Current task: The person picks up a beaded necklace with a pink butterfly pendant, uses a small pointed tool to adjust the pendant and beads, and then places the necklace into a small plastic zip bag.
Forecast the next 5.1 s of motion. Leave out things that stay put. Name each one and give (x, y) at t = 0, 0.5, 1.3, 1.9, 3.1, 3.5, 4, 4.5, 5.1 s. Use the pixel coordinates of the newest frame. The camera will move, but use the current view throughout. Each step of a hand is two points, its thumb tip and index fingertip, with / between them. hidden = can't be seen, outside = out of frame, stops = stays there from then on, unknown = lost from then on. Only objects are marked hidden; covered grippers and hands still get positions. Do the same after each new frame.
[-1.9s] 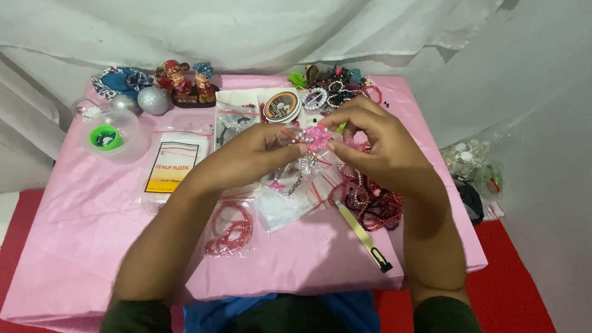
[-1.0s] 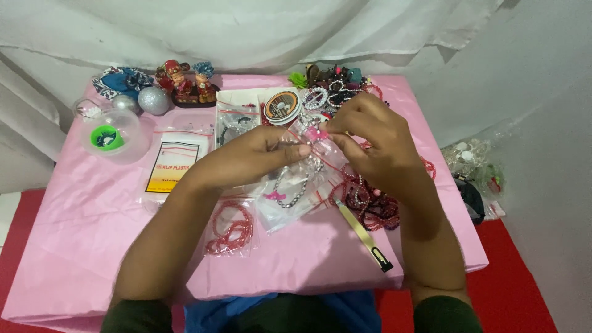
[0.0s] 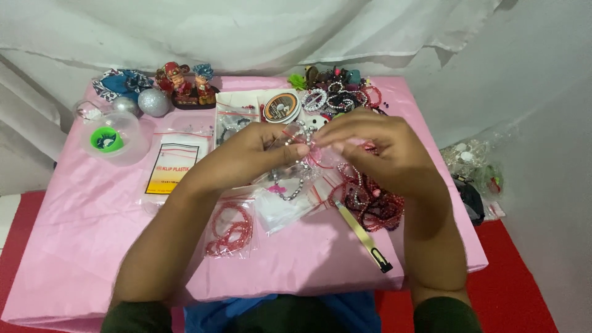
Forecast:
silver bead necklace with pink butterflies: (298, 163) (301, 164) (314, 151) (308, 159) (305, 159) (304, 161) (302, 160) (302, 162) (294, 167)
small clear zip bag with jewelry: (294, 171) (291, 176) (289, 175) (294, 179) (294, 181) (294, 182) (293, 184) (294, 180) (293, 174)
left hand: (307, 150)/(307, 159) (304, 162)/(310, 166) (305, 161)/(310, 160) (314, 159)/(318, 165) (312, 159)/(325, 156) (310, 158)/(318, 161) (315, 161)/(325, 158) (314, 158)/(306, 169) (310, 151)/(323, 134)
right hand: (338, 145)/(316, 142) (337, 148)/(323, 139) (346, 130)/(339, 115) (319, 146)/(311, 126) (335, 146)/(323, 131) (323, 150)/(325, 135) (325, 142)/(327, 130) (321, 149)/(329, 142) (324, 147)/(321, 147)

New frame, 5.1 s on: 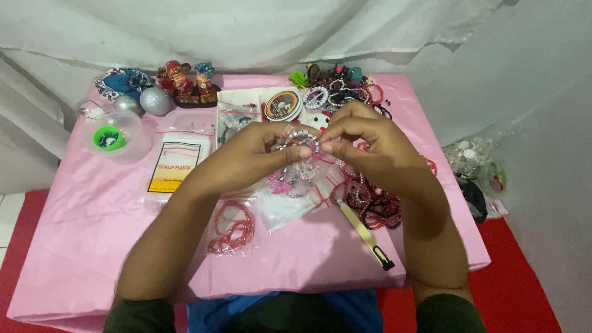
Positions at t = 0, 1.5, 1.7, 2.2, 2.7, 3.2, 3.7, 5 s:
silver bead necklace with pink butterflies: (296, 165) (319, 164) (320, 168) (310, 164) (321, 176) (320, 169) (309, 180) (284, 221)
small clear zip bag with jewelry: (295, 172) (323, 154) (322, 158) (312, 154) (322, 167) (320, 164) (309, 178) (285, 216)
left hand: (312, 149)/(325, 132) (304, 180)/(308, 179) (292, 187)/(293, 186) (273, 187)/(251, 185) (294, 147)/(293, 133) (294, 149)/(290, 145) (302, 163)/(295, 159) (286, 205)/(281, 203)
right hand: (326, 145)/(323, 145) (342, 132)/(337, 124) (345, 125)/(340, 132) (344, 123)/(339, 138) (336, 139)/(324, 144) (331, 138)/(318, 141) (306, 160)/(303, 159) (290, 206)/(284, 205)

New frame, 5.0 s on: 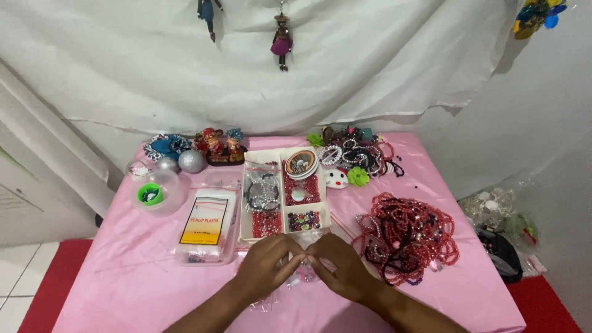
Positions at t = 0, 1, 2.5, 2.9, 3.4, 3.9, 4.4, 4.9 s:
silver bead necklace with pink butterflies: (303, 274) (299, 253) (286, 247) (290, 248) (289, 256) (257, 232) (263, 226) (263, 226)
small clear zip bag with jewelry: (304, 269) (301, 246) (288, 241) (292, 244) (290, 253) (255, 227) (262, 221) (262, 221)
left hand: (305, 258)/(300, 255) (304, 256)/(300, 257) (279, 230)/(271, 239) (278, 234)/(270, 240) (292, 243)/(288, 237) (260, 211)/(255, 196) (311, 293)/(314, 267) (290, 268)/(304, 256)
right hand: (310, 259)/(303, 258) (308, 257)/(307, 259) (315, 236)/(313, 237) (318, 235)/(316, 239) (327, 226)/(324, 226) (332, 221)/(329, 225) (332, 223)/(329, 227) (329, 225)/(326, 231)

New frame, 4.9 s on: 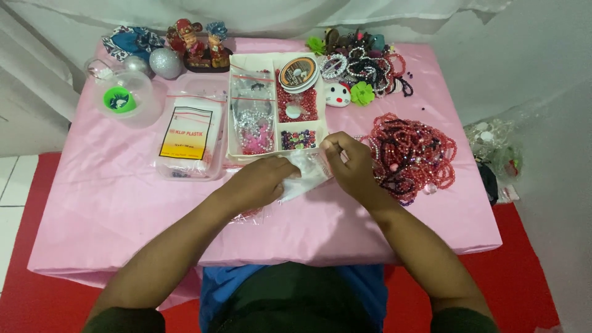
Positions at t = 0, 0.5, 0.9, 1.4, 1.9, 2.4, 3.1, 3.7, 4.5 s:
empty clear zip bag: (306, 172) (304, 169) (295, 161) (293, 149) (289, 149) (289, 150) (294, 165) (297, 172) (298, 175)
left hand: (281, 186)/(297, 174) (293, 173)/(294, 171) (275, 141)/(273, 137) (268, 135)/(268, 136) (256, 129)/(257, 128) (263, 134)/(259, 125) (281, 154)/(271, 140) (301, 189)/(293, 180) (296, 177)/(293, 178)
right hand: (326, 143)/(323, 149) (321, 144)/(320, 153) (310, 157)/(307, 147) (317, 147)/(327, 158) (317, 146)/(319, 154) (319, 146)/(316, 150) (312, 158)/(317, 163) (296, 176)/(304, 182) (299, 173)/(304, 177)

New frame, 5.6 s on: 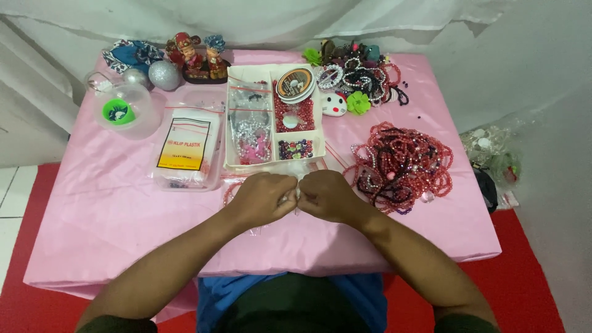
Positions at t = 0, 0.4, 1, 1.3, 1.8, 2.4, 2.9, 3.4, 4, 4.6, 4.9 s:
empty clear zip bag: (296, 185) (293, 183) (288, 179) (293, 183) (293, 183) (294, 177) (288, 173) (289, 174) (293, 175) (292, 170) (293, 175)
left hand: (294, 197)/(295, 189) (291, 191)/(282, 190) (278, 177)/(271, 180) (289, 184)/(280, 187) (293, 190)/(283, 193) (297, 195)/(301, 187) (274, 157)/(266, 140) (281, 169)/(276, 143) (287, 171)/(279, 143) (273, 154)/(263, 142) (272, 156)/(274, 138)
right hand: (299, 194)/(313, 200) (298, 186)/(302, 188) (303, 182)/(296, 187) (301, 181)/(295, 184) (298, 186)/(299, 190) (295, 191)/(301, 185) (288, 196)/(296, 160) (303, 180)/(312, 187) (289, 193)/(302, 168) (291, 190)/(299, 162) (290, 195)/(293, 159)

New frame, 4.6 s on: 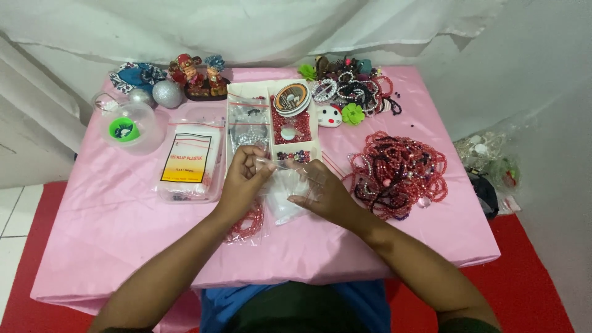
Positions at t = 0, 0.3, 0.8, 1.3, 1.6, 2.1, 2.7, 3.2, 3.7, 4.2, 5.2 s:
left hand: (272, 165)/(263, 153) (271, 167)/(273, 150) (277, 171)/(275, 181) (276, 171)/(276, 179) (270, 165)/(272, 173) (260, 162)/(268, 178) (265, 161)/(275, 170) (272, 168)/(276, 170) (303, 206)/(302, 174) (291, 198)/(299, 193) (297, 203)/(285, 190)
right hand: (289, 199)/(297, 172) (289, 203)/(291, 169) (287, 202)/(285, 174) (286, 203)/(287, 173) (290, 202)/(294, 175) (304, 182)/(290, 175) (315, 175)/(301, 168) (310, 175)/(307, 175) (302, 185)/(306, 189) (299, 189)/(301, 189) (309, 181)/(303, 175)

